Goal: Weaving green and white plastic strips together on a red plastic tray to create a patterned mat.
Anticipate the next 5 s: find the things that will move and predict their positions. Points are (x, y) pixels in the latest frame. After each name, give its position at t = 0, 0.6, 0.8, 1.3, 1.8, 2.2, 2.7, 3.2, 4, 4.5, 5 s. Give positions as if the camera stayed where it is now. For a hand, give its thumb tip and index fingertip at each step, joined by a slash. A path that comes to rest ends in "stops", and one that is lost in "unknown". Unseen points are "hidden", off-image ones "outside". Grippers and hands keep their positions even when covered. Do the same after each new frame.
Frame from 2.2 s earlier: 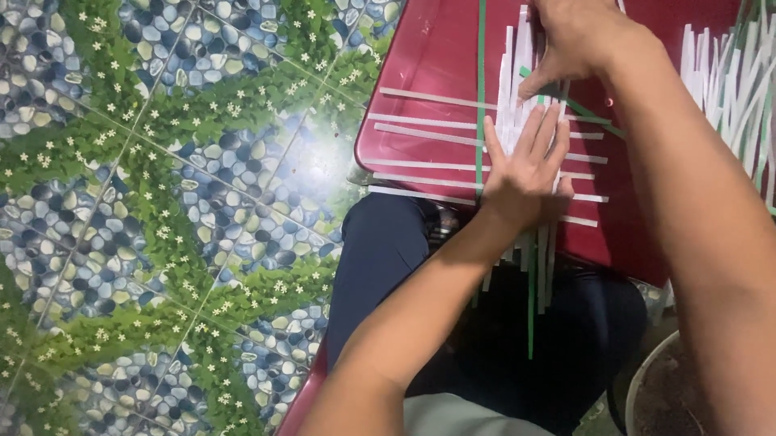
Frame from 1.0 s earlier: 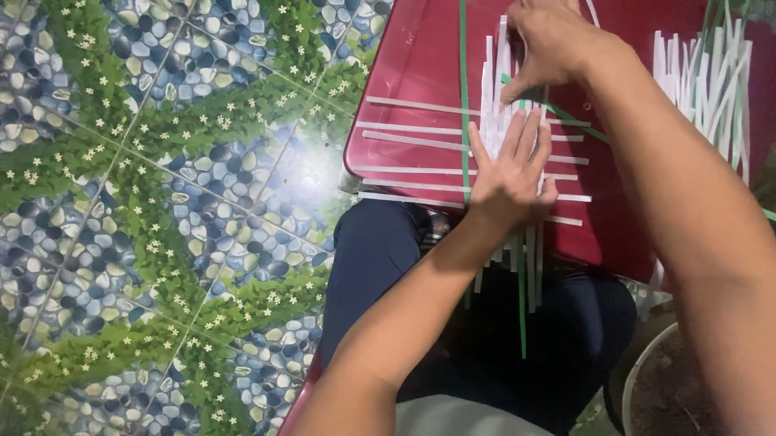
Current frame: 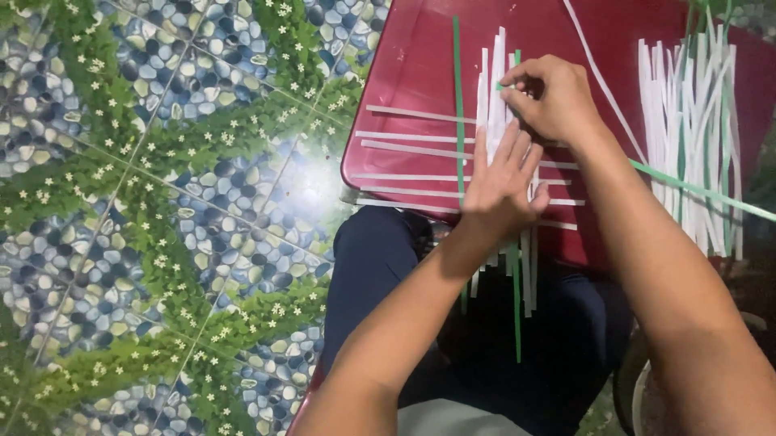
long green plastic strip: (638, 166) (659, 173) (680, 192) (664, 189) (596, 141) (598, 149) (601, 150) (602, 153) (613, 159) (609, 148) (590, 105)
left hand: (546, 183)/(536, 146) (544, 168)/(531, 112) (540, 162)/(515, 115) (541, 167)/(512, 111) (544, 167)/(512, 112) (539, 166)/(508, 110) (534, 165)/(504, 108) (535, 163)/(503, 109) stops
right hand: (503, 92)/(504, 84) (512, 99)/(505, 70) (513, 102)/(512, 71) (521, 90)/(520, 87) (519, 92)/(521, 36) (505, 105)/(517, 33) (509, 102)/(519, 39) (508, 102)/(528, 37) (514, 95)/(501, 47) (521, 92)/(502, 56) (519, 83)/(504, 61)

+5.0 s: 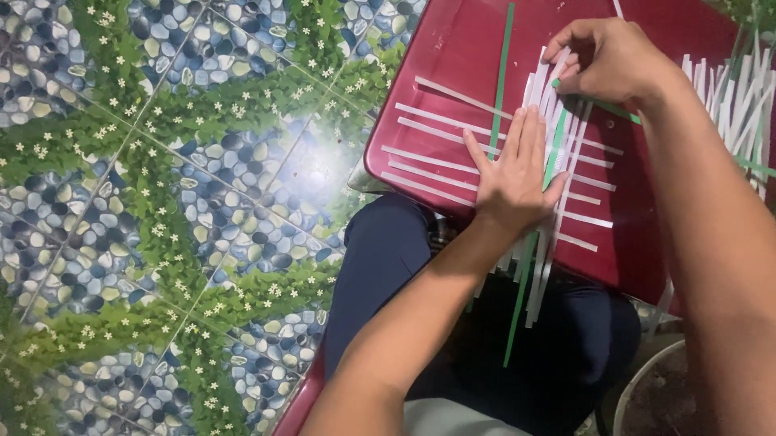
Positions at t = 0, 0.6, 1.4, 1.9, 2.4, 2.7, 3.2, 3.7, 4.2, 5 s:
long green plastic strip: (635, 119) (636, 117) (712, 129) (632, 104) (619, 122) (615, 121) (615, 135) (624, 131) (618, 125) (618, 121)
right hand: (563, 88)/(550, 62) (561, 81)/(547, 75) (558, 93)/(553, 39) (640, 107)/(648, 75) (627, 125)/(624, 119) (624, 121)/(619, 115) (622, 133)/(613, 128) (549, 88)/(554, 21) (538, 95)/(538, 39) (544, 99)/(538, 57)

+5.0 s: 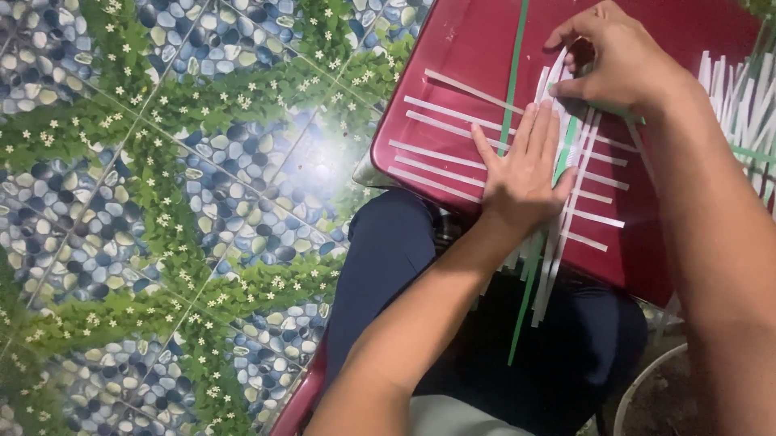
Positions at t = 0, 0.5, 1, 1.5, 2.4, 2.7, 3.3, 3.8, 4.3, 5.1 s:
long green plastic strip: (633, 119) (629, 136) (626, 141) (633, 145) (622, 131) (617, 129) (661, 195) (702, 201) (715, 184) (741, 185)
right hand: (557, 94)/(552, 50) (567, 84)/(559, 38) (569, 79)/(562, 30) (592, 71)/(595, 41) (618, 133)/(620, 117) (622, 128)/(622, 115) (652, 198)/(656, 183) (671, 188)/(668, 170) (680, 176)/(668, 159) (627, 124)/(626, 106)

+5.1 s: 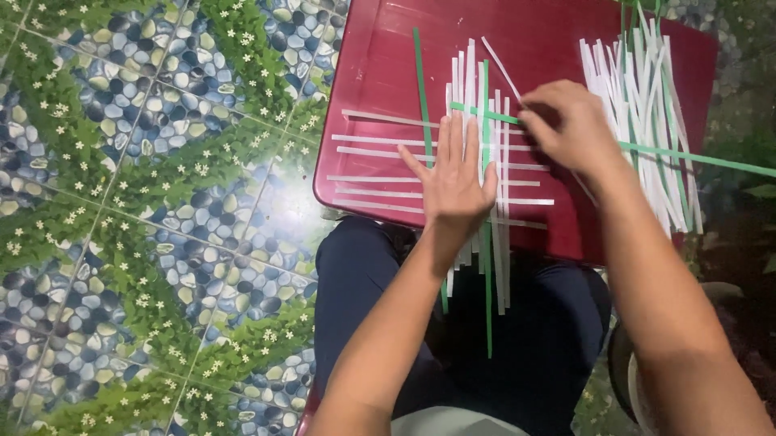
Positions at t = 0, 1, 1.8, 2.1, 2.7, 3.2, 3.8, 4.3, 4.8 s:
long green plastic strip: (626, 147) (607, 144) (624, 141) (629, 145) (672, 235) (530, 178) (546, 180) (543, 178) (529, 199)
left hand: (492, 161)/(472, 115) (486, 163)/(469, 122) (490, 165)/(475, 121) (489, 165)/(474, 122) (493, 162)/(474, 116) (490, 165)/(474, 120) (492, 163)/(478, 119) (491, 161)/(479, 119) (476, 160)/(480, 122)
right hand: (523, 117)/(519, 102) (465, 100)/(459, 101) (535, 121)/(535, 110) (537, 121)/(526, 109) (601, 177)/(588, 161) (502, 173)/(504, 160) (529, 172)/(514, 175) (530, 177)/(511, 181) (499, 206)/(510, 186)

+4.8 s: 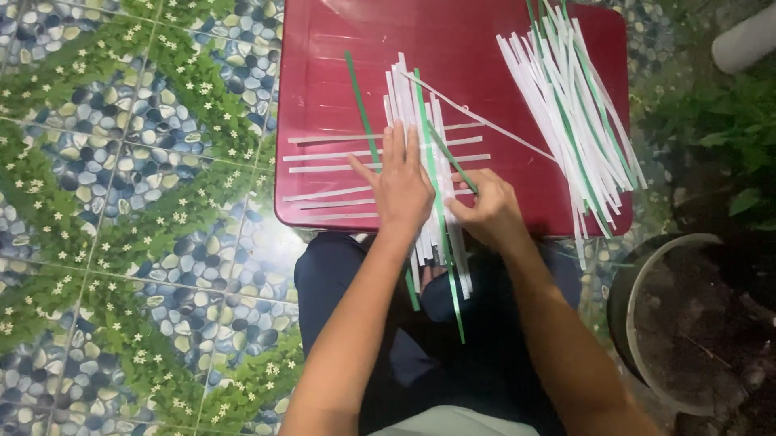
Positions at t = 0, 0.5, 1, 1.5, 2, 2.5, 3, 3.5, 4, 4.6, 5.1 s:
long green plastic strip: (473, 188) (491, 176) (530, 131) (554, 117) (494, 124) (581, 160) (565, 117) (644, 106) (580, 98) (600, 85) (600, 85)
single white plastic strip: (486, 122) (486, 122) (484, 117) (498, 115) (493, 111) (493, 111) (493, 111) (493, 111) (493, 111) (508, 113) (540, 145)
right hand: (448, 200)/(454, 179) (466, 186)/(469, 168) (512, 137)/(518, 134) (543, 109)/(552, 107) (500, 124)/(484, 114) (497, 128)/(477, 119) (555, 71)/(545, 58) (649, 30)/(651, 12) (550, 61)/(555, 31) (506, 109)/(502, 103) (516, 132)/(503, 127)

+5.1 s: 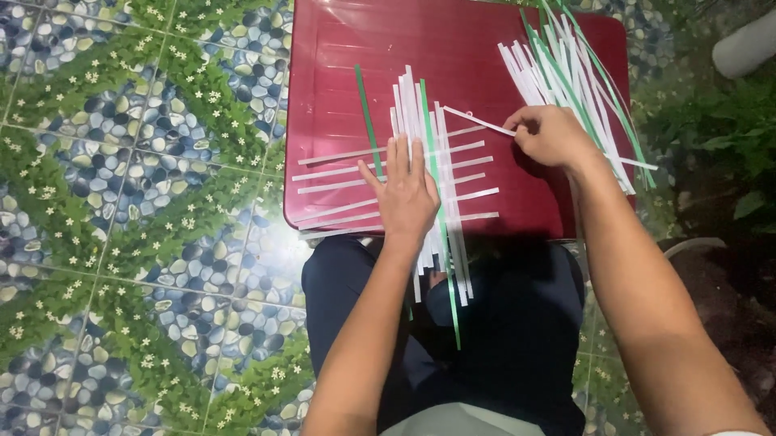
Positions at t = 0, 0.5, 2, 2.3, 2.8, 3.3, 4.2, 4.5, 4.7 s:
single white plastic strip: (546, 140) (550, 137) (398, 222) (385, 212) (371, 215) (420, 187) (410, 166) (410, 169) (411, 172)
woven mat of white and green strips: (421, 185) (421, 185) (394, 198) (397, 194) (395, 193) (398, 194) stops
left hand: (423, 170)/(418, 139) (424, 170)/(418, 139) (340, 165)/(316, 141) (332, 178)/(309, 148) (338, 173)/(310, 142) (359, 163)/(327, 130) (389, 176)/(353, 150) (394, 174)/(366, 171) (396, 177)/(359, 166)
right hand: (521, 135)/(509, 130) (520, 135)/(507, 127) (380, 225)/(378, 200) (368, 210)/(373, 194) (376, 198)/(373, 187) (426, 170)/(426, 149) (408, 160)/(402, 137) (408, 160)/(401, 141) (409, 161)/(403, 144)

